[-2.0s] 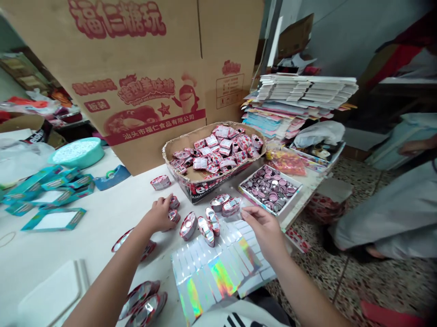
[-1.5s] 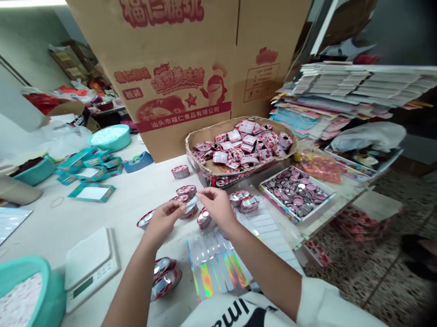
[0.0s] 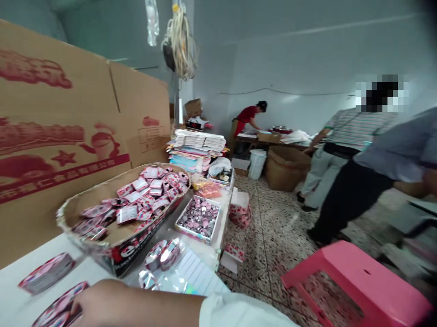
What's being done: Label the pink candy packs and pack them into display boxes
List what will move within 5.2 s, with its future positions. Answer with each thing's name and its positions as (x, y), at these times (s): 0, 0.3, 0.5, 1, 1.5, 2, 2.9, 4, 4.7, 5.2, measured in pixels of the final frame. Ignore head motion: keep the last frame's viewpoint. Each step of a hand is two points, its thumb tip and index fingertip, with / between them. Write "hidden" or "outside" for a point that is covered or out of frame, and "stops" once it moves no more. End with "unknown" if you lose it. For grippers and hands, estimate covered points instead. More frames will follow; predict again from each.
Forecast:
right hand: outside outside (106, 312)/(77, 319) outside outside outside outside outside outside outside

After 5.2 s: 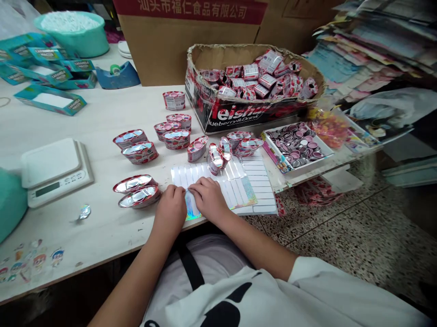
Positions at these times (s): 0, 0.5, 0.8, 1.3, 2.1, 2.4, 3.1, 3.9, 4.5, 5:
clear sticker strip: hidden hidden hidden hidden (181, 191) (185, 153) (204, 135) hidden hidden hidden
left hand: (182, 193)/(185, 194) (184, 194)/(185, 191) (187, 196)/(187, 189) (185, 192)/(187, 193) (163, 177)/(156, 174) (179, 146)/(172, 146) (200, 132)/(195, 141) unknown
right hand: (191, 190)/(187, 190) (193, 189)/(189, 187) (194, 189)/(189, 186) (193, 189)/(189, 184) (207, 173)/(192, 169) (198, 158)/(195, 155) (208, 132)/(207, 135) unknown

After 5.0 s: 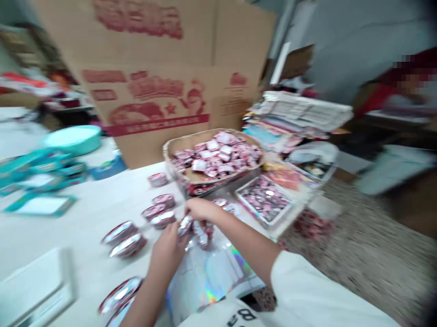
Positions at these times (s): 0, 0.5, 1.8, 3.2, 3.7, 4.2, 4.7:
pink candy pack: (184, 227) (158, 241) (114, 272) stops
holographic sticker sheet: (205, 277) (205, 277) (203, 273) (201, 268) (199, 270) (194, 271) (194, 268)
left hand: (185, 238)/(183, 227) (150, 254)/(158, 226) (199, 277)/(195, 269) (198, 275)/(196, 266) (198, 275)/(195, 269) (198, 286)/(194, 273) unknown
right hand: (183, 221)/(186, 222) (192, 225)/(187, 222) (204, 268)/(199, 266) (205, 269)/(200, 266) (203, 269)/(199, 267) (196, 268)/(199, 265) (199, 268)/(201, 270)

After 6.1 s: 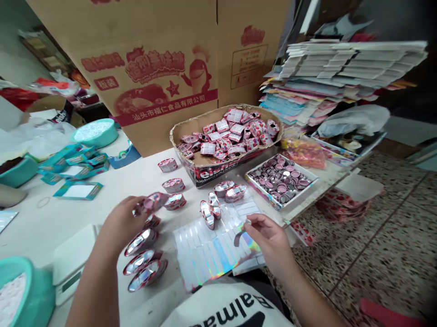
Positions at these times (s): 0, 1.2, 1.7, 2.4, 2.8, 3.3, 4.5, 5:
pink candy pack: (153, 203) (176, 231) (181, 229) (182, 229) (185, 225) stops
holographic sticker sheet: (212, 247) (212, 247) (212, 247) (212, 247) (212, 247) (212, 247) (230, 232) (228, 235)
clear sticker strip: (240, 233) (176, 229) (180, 225) (180, 226) hidden hidden hidden hidden
left hand: (151, 211)/(152, 202) (171, 232)/(176, 229) (171, 226)/(173, 228) (171, 229)/(172, 234) (179, 222)/(182, 218) (182, 233)/(189, 229) unknown
right hand: (245, 224)/(246, 219) (182, 226)/(184, 227) (186, 220)/(185, 221) (189, 220)/(187, 224) (187, 221)/(184, 215) (228, 223)/(217, 219) (240, 229)/(239, 225) (237, 223)/(238, 221)

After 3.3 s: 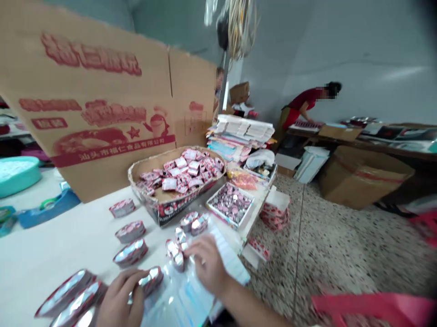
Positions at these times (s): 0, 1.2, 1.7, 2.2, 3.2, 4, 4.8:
holographic sticker sheet: (181, 295) (199, 272) (198, 276) (197, 280) (184, 296) stops
right hand: (196, 258)/(185, 257) (208, 264)/(206, 260) (205, 260)/(206, 257) (210, 262)/(207, 260) stops

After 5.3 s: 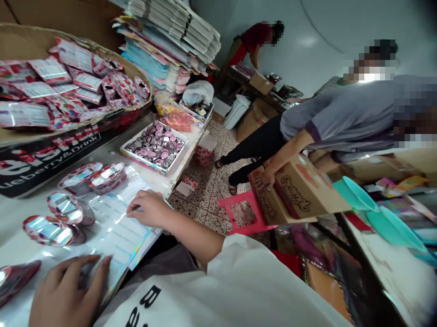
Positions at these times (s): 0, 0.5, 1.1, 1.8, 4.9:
holographic sticker sheet: (102, 245) (63, 276) (77, 292) stops
right hand: (125, 215)/(127, 214) (131, 225)/(132, 228) outside outside (127, 229)/(109, 233)

